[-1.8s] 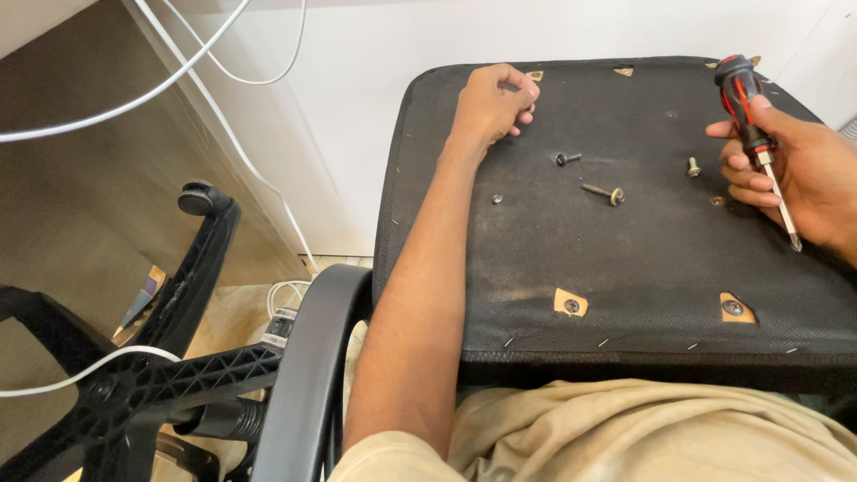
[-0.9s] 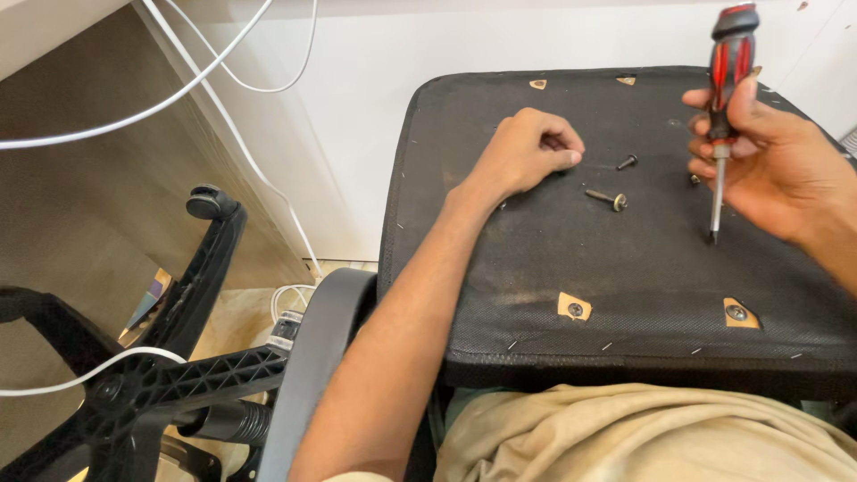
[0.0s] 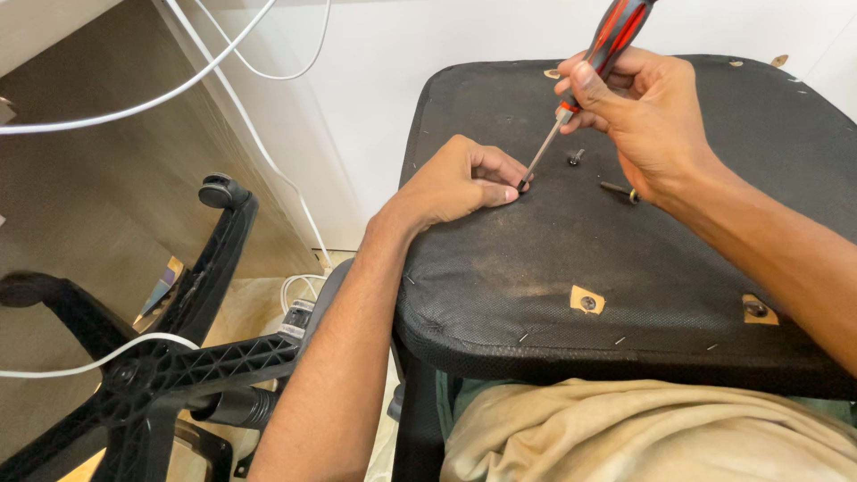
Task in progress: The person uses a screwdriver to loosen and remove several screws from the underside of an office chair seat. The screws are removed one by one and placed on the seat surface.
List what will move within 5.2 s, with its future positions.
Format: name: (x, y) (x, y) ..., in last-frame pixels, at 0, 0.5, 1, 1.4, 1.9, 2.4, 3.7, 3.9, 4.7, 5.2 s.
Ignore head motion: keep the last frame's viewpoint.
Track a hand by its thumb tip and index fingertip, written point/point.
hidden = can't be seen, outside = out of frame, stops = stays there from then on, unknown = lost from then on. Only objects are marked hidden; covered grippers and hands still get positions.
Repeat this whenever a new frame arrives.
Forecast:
red and black screwdriver: (584, 88) (572, 88) (560, 92) (549, 92) (550, 91) (550, 90) (545, 91) (546, 90) (580, 88) (587, 93)
short black screw: (521, 189) (519, 192) (518, 196) (518, 196) (519, 198) (516, 195) (517, 195) (517, 195) (537, 186) (543, 190)
left hand: (513, 196)/(526, 182) (517, 203)/(527, 186) (518, 196)/(529, 186) (523, 187)/(527, 183) (532, 177)/(547, 154) (539, 168)/(534, 160) (540, 171)/(530, 161) (540, 169)/(531, 162) (553, 162)/(561, 160) (558, 170)/(565, 165)
right hand: (578, 70)/(565, 70) (561, 84)/(555, 74) (553, 86)/(541, 72) (556, 82)/(538, 56) (567, 72)/(541, 48) (569, 65)/(548, 45) (567, 60)/(547, 37) (555, 65)/(544, 40) (610, 55)/(581, 25) (579, 67)/(586, 38)

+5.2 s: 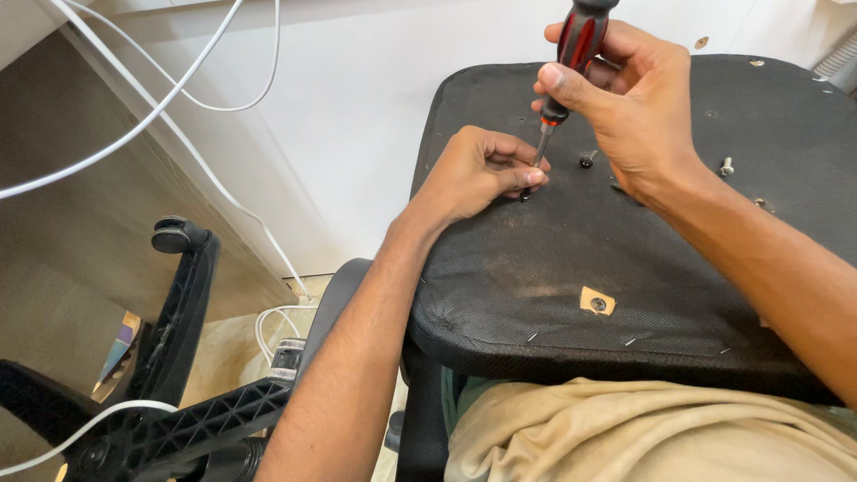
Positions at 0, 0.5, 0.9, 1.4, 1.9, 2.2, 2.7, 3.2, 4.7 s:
red and black screwdriver: (558, 96) (555, 90) (553, 88) (549, 90) (545, 96) (542, 99) (534, 97) (522, 106) (511, 109)
short black screw: (525, 197) (524, 196) (524, 198) (520, 201) (517, 206) (509, 212) hidden hidden (495, 214)
left hand: (537, 174)/(543, 168) (532, 175)/(539, 168) (542, 184)/(530, 176) (529, 181)/(538, 177) (530, 194)/(525, 186) (524, 197)/(518, 192) (509, 205)/(510, 196) (509, 210)/(507, 196) (495, 209)/(497, 200)
right hand: (548, 71)/(549, 41) (557, 61)/(544, 32) (560, 61)/(544, 42) (576, 56)/(547, 40) (559, 64)/(534, 49) (545, 69)/(534, 55) (561, 62)/(527, 48) (529, 76)/(512, 53) (528, 77)/(498, 47)

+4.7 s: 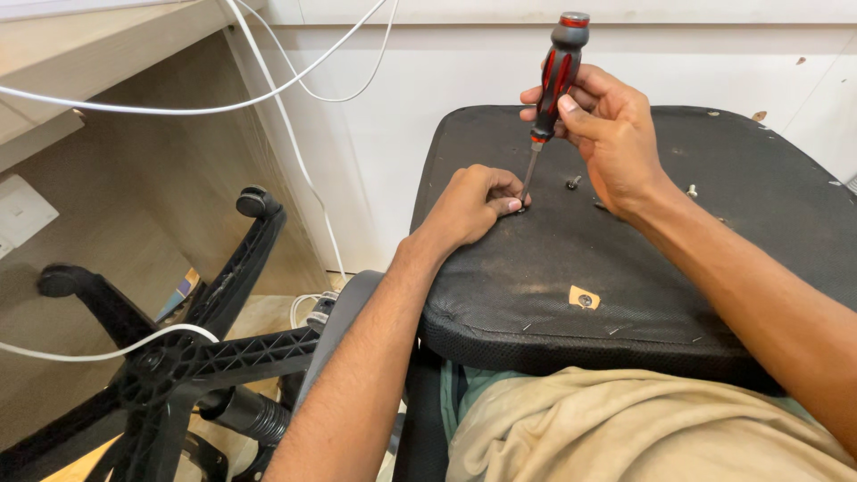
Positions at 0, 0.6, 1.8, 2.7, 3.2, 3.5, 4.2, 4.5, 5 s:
red and black screwdriver: (546, 118) (554, 118) (555, 113) (558, 107) (553, 108) (550, 109) (563, 108) (552, 108) (547, 110)
left hand: (522, 203)/(525, 198) (517, 209)/(524, 201) (523, 199)/(531, 191) (533, 200)/(528, 190) (528, 194)/(538, 180) (532, 199)/(531, 184) (539, 213)/(525, 196) (539, 192)/(542, 179) (535, 193)/(534, 183)
right hand: (562, 95)/(544, 71) (556, 99)/(551, 78) (567, 90)/(554, 73) (552, 104)/(547, 77) (565, 97)/(547, 85) (547, 104)/(542, 90) (556, 98)/(548, 76) (553, 99)/(547, 71) (544, 107)/(536, 81)

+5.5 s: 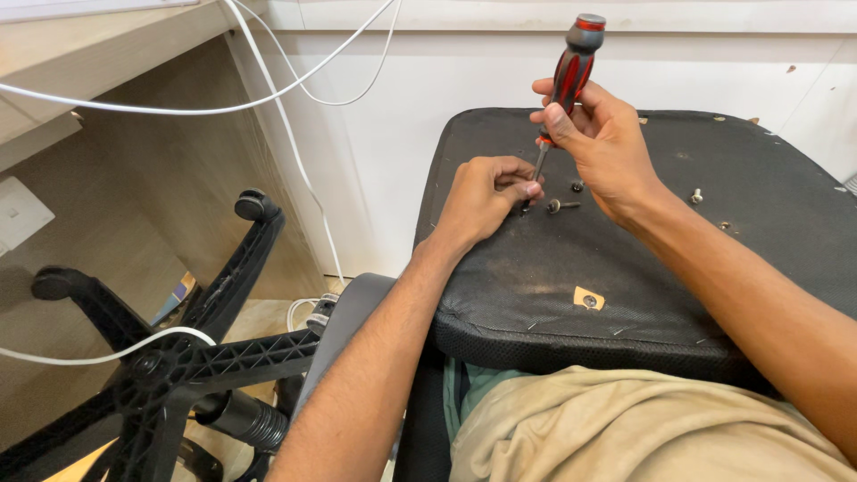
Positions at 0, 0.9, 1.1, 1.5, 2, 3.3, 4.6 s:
red and black screwdriver: (557, 115) (545, 113) (546, 112) (545, 113) (549, 111) (563, 117) (709, 136)
left hand: (535, 184)/(538, 178) (538, 181)/(536, 170) (541, 181)/(534, 172) (545, 184)/(530, 179) (534, 181)/(538, 173) (547, 199)/(525, 192) (543, 171)/(525, 191)
right hand: (548, 110)/(540, 86) (541, 114)/(535, 93) (533, 128)/(533, 104) (528, 149)/(530, 125) (529, 147)/(530, 119) (536, 161)/(540, 124) (703, 148)/(690, 143)

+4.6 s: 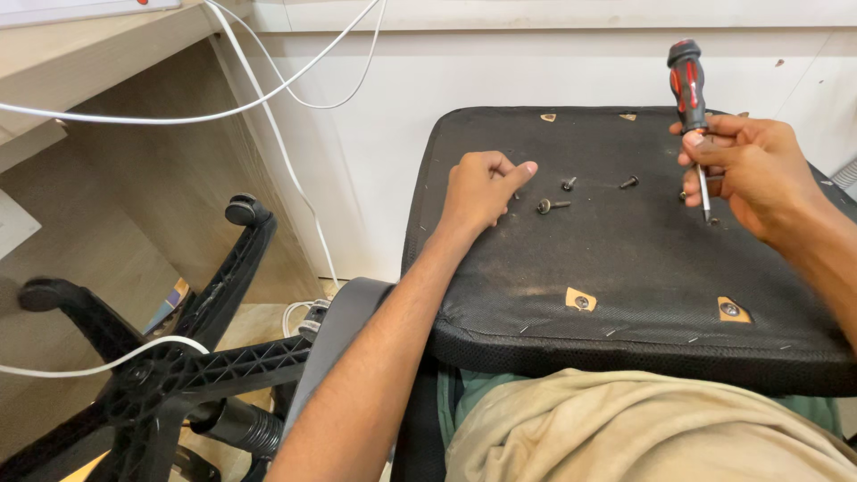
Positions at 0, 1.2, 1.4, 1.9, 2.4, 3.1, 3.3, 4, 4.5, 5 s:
red and black screwdriver: (695, 130) (728, 143) (737, 129) (756, 94) (755, 100) (761, 98) (762, 79) (735, 63) (728, 63) (722, 64)
short black screw: (516, 197) (535, 184) stops
left hand: (531, 169)/(514, 190) (650, 181)/(626, 179) (658, 144)/(638, 145) (679, 127)/(678, 123) (673, 133)/(673, 126) (679, 143)/(678, 142) (682, 143)/(678, 141) (680, 141)/(680, 133) (680, 140)/(684, 128) (698, 124)/(688, 122)
right hand: (690, 142)/(676, 137) (739, 138)/(718, 145) (741, 129)/(727, 134) (745, 98)/(737, 97) (738, 102)/(740, 100) (745, 101)/(751, 96) (746, 83)/(762, 70) (717, 76)/(728, 58) (712, 79)/(722, 63) (705, 84)/(712, 77)

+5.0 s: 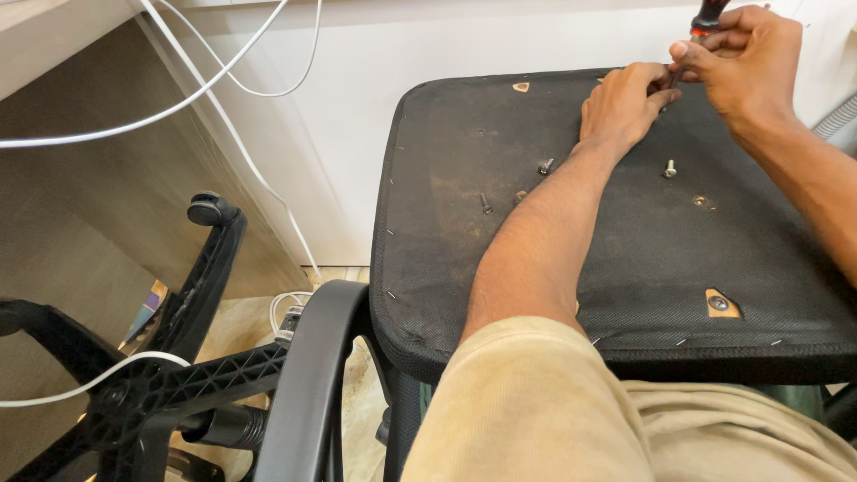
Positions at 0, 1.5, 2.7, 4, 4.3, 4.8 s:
left hand: (679, 95)/(668, 92) (703, 19)/(687, 12) (711, 19)/(686, 12) (715, 27)/(695, 9) (701, 35)/(694, 8) (706, 33)/(703, 1)
right hand: (686, 49)/(693, 40) (677, 77)/(671, 68) (675, 76)/(675, 66) (671, 95)/(677, 88) (665, 102)/(671, 95) (666, 103)/(666, 101)

